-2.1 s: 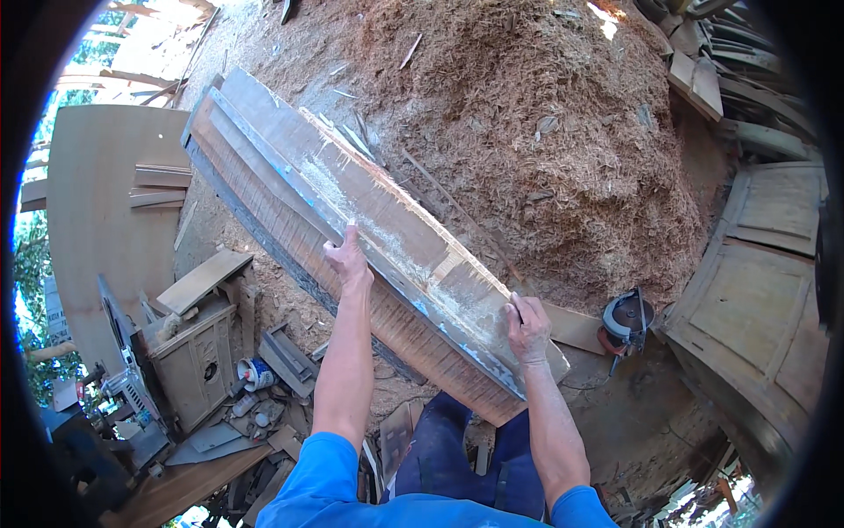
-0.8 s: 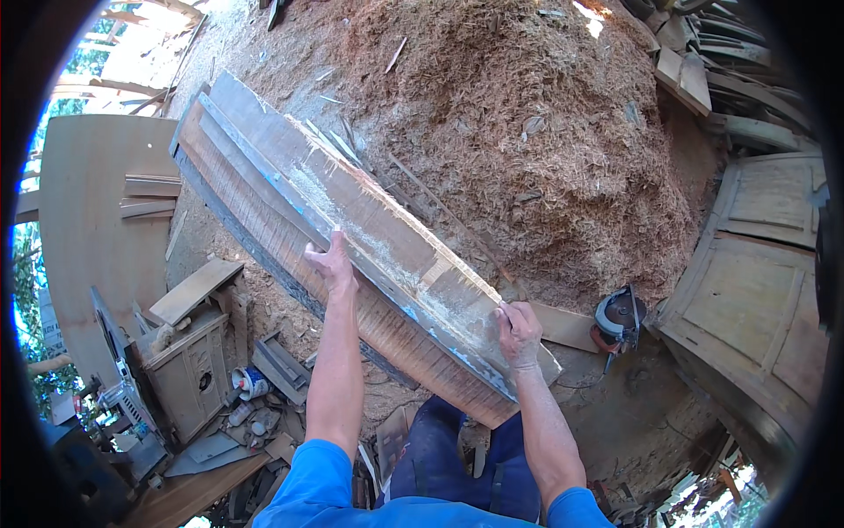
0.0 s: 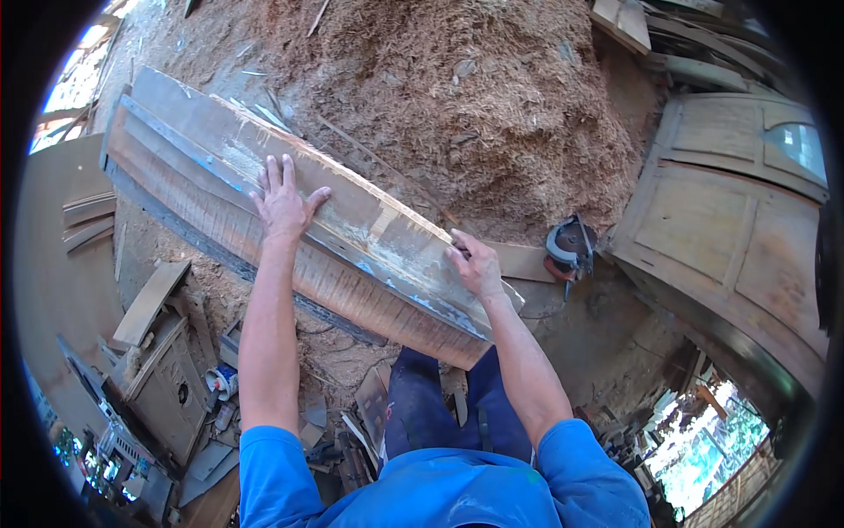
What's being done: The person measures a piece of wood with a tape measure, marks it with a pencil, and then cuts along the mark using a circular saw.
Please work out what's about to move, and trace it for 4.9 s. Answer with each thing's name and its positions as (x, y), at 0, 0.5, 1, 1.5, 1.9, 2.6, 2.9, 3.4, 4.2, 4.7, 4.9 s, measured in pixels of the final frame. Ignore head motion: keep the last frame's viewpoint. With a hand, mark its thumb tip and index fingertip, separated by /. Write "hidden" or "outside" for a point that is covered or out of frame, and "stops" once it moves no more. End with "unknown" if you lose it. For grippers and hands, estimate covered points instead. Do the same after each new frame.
red and grey circular saw: (568, 251) (568, 251) (568, 251) (568, 251) (568, 251) (569, 265) (580, 320) (511, 378) (432, 354) (398, 345) (378, 340)
left hand: (329, 192)/(285, 156) (331, 191)/(286, 155) (331, 191)/(285, 155) (326, 204)/(280, 156) (298, 201)/(264, 154) (299, 199)/(263, 154) (317, 195)/(277, 150) (315, 195)/(286, 146) (324, 200)/(288, 152) stops
right hand: (448, 254)/(454, 234) (451, 250)/(451, 236) (450, 251)/(449, 237) (465, 249)/(468, 239) (536, 288)/(541, 284) (562, 286)/(562, 266) (591, 332)/(596, 310) (569, 376)/(577, 356) (505, 371)/(517, 325) (486, 361)/(492, 316) (474, 357)/(481, 310)

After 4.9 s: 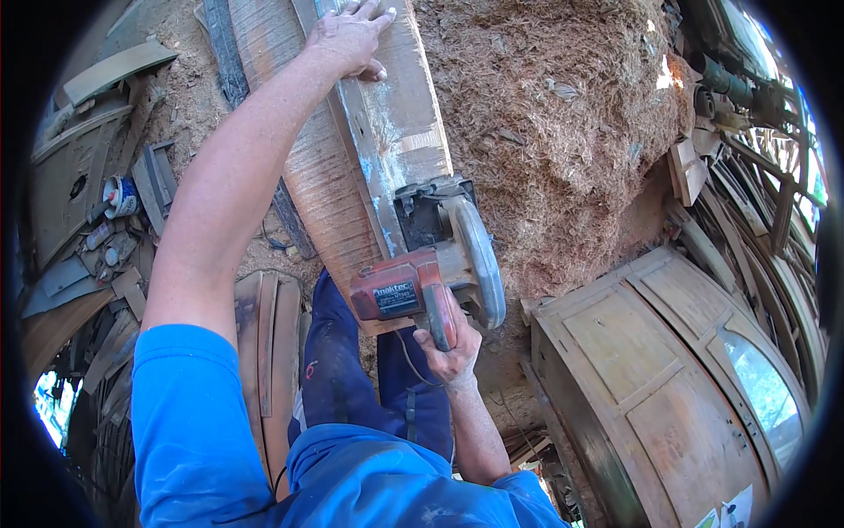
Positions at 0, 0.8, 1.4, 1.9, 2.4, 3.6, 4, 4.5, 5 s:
red and grey circular saw: (430, 261) (423, 218) (416, 174) (394, 148) (374, 123) (352, 65) (346, 44) (331, 32) (341, 17)
left hand: (378, 78)/(388, 13) (378, 78)/(390, 13) (374, 76)/(391, 12) (377, 76)/(393, 13) (378, 76)/(394, 14) (363, 43)/(393, 19) (363, 43)/(395, 19) (361, 28)/outside (272, 79)/(275, 55)
right hand: (413, 332)/(445, 290) (404, 317)/(439, 271) (396, 299)/(434, 246) unknown

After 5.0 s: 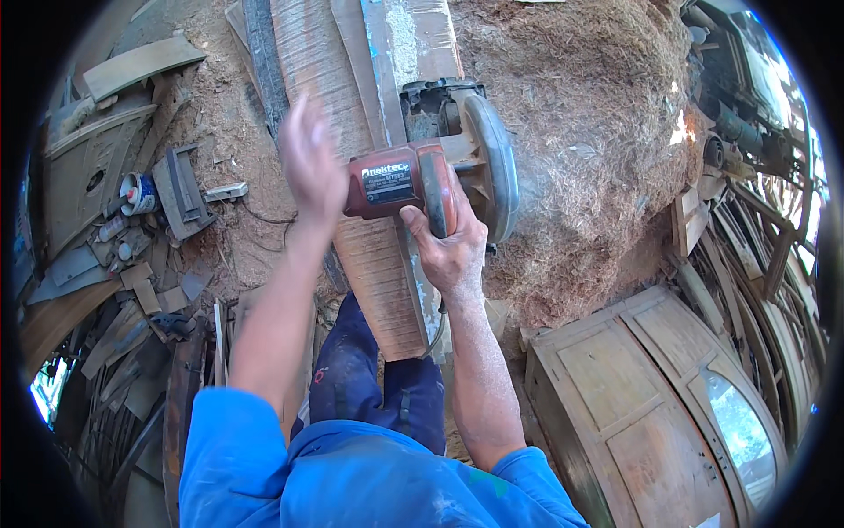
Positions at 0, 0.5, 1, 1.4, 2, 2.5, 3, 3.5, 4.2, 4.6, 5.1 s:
red and grey circular saw: (435, 165) (432, 152) (430, 148) (426, 140) (418, 115) (408, 97) (399, 77) (398, 56) (393, 26) (392, 15) (391, 1)
left hand: (323, 138)/(325, 111) (388, 365)/(385, 352) (409, 334)/(407, 331) (433, 244)/(409, 219) (451, 244)/(428, 214) (454, 239)/(432, 209) (457, 242)/(433, 214) (464, 240)/(442, 213) (470, 240)/(447, 208) (466, 244)/(443, 214) (468, 246)/(445, 216)
right hand: (400, 210)/(444, 160) (398, 194)/(442, 144) (392, 185)/(437, 138) (397, 177)/(432, 132) (391, 145)/(428, 98) (387, 119)/(414, 75) (380, 91)/(400, 53) (392, 59)/(407, 27) (389, 23)/(398, 3) (388, 16)/outside outside

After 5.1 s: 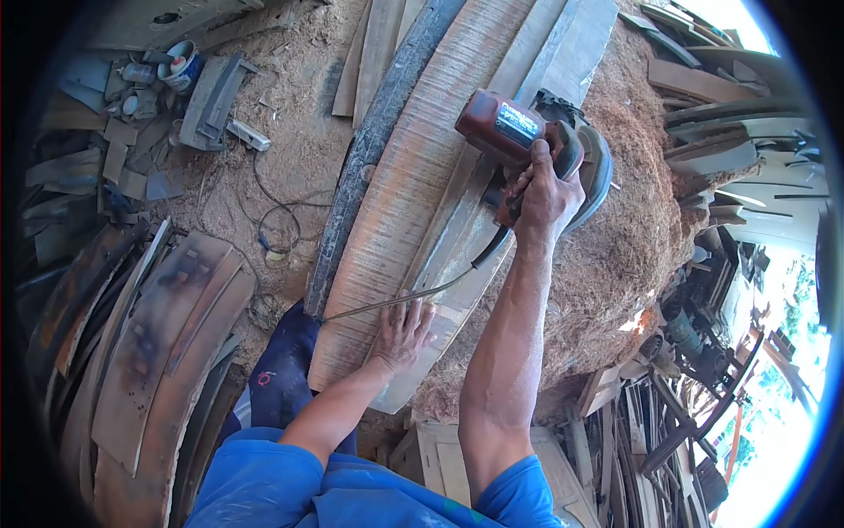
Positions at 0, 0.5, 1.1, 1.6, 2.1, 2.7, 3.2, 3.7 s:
red and grey circular saw: (537, 149) (543, 136) (553, 117) (560, 109) (566, 93) (573, 267) (426, 453) (414, 429)
left hand: (431, 338)/(431, 307) (427, 337)/(426, 307) (425, 337)/(424, 308) (427, 337)/(425, 308) (426, 340)/(425, 310) (431, 335)/(430, 304) (306, 409)/(299, 371) (277, 439)/(296, 422)
right hand: (536, 145)/(544, 138) (539, 128)/(551, 120) (548, 112)/(558, 105) (558, 100)/(567, 94) (567, 81)/(573, 81) (599, 287)/(609, 277) (438, 450)/(445, 432) (385, 417)/(388, 409)

